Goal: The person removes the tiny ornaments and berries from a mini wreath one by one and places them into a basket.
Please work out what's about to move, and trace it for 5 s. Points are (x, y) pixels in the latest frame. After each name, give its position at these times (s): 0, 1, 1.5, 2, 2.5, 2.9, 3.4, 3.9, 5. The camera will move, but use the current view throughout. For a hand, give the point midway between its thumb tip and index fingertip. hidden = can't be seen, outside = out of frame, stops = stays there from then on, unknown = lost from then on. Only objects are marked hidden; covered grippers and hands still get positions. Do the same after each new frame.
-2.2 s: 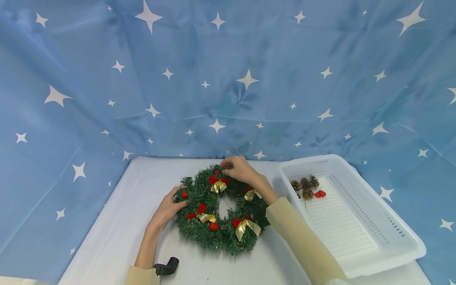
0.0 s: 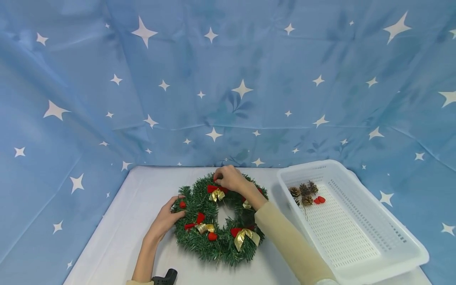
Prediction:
small red berry ornament: (215, 180) (223, 175) (224, 175) (232, 178) (239, 179) (244, 180) (251, 181) (257, 181) (281, 180)
right hand: (217, 182) (224, 179) (226, 179) (233, 182) (240, 183) (245, 184) (253, 185) (257, 184) (283, 182)

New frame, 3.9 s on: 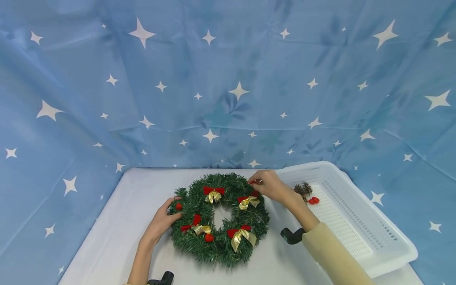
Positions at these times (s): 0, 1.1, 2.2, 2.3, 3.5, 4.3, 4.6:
small red berry ornament: (254, 181) (277, 181) (307, 187) (310, 189) (319, 200) (322, 203) (322, 203)
right hand: (254, 185) (279, 183) (307, 190) (310, 191) (325, 203) (319, 195) (311, 192)

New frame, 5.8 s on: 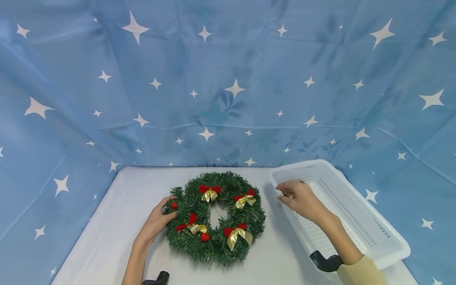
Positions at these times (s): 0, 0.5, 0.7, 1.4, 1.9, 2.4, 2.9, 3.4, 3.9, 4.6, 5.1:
right hand: (281, 195) (273, 201) (267, 203) (242, 219) (224, 225) (211, 231) (205, 237) (203, 238) (203, 241) (203, 238) (206, 233)

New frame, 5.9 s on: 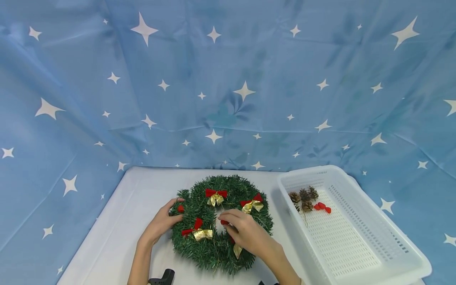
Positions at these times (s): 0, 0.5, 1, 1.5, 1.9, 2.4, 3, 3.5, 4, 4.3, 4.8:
small red berry ornament: (224, 222) (232, 215) (239, 213) (250, 214) (263, 219) (281, 221) (309, 216) (316, 211) (318, 206) stops
right hand: (224, 225) (232, 219) (238, 215) (249, 216) (261, 221) (280, 223) (309, 218) (317, 214) (318, 208) (319, 207) (319, 211)

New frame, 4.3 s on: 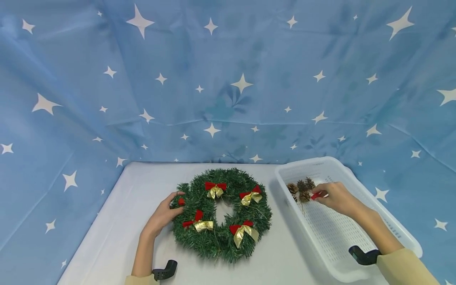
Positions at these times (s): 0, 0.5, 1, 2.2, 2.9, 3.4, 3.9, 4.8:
right hand: (317, 197) (316, 202) (316, 205) (314, 201) (317, 197) (306, 185) (296, 182) (272, 181)

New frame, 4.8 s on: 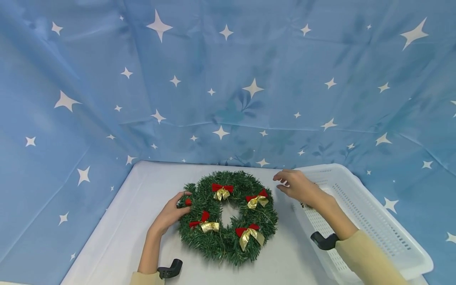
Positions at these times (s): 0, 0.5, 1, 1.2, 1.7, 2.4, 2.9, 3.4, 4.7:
right hand: (280, 185) (264, 187) (248, 188) (242, 189) (230, 190) (216, 193) (203, 195) (199, 198) (190, 200)

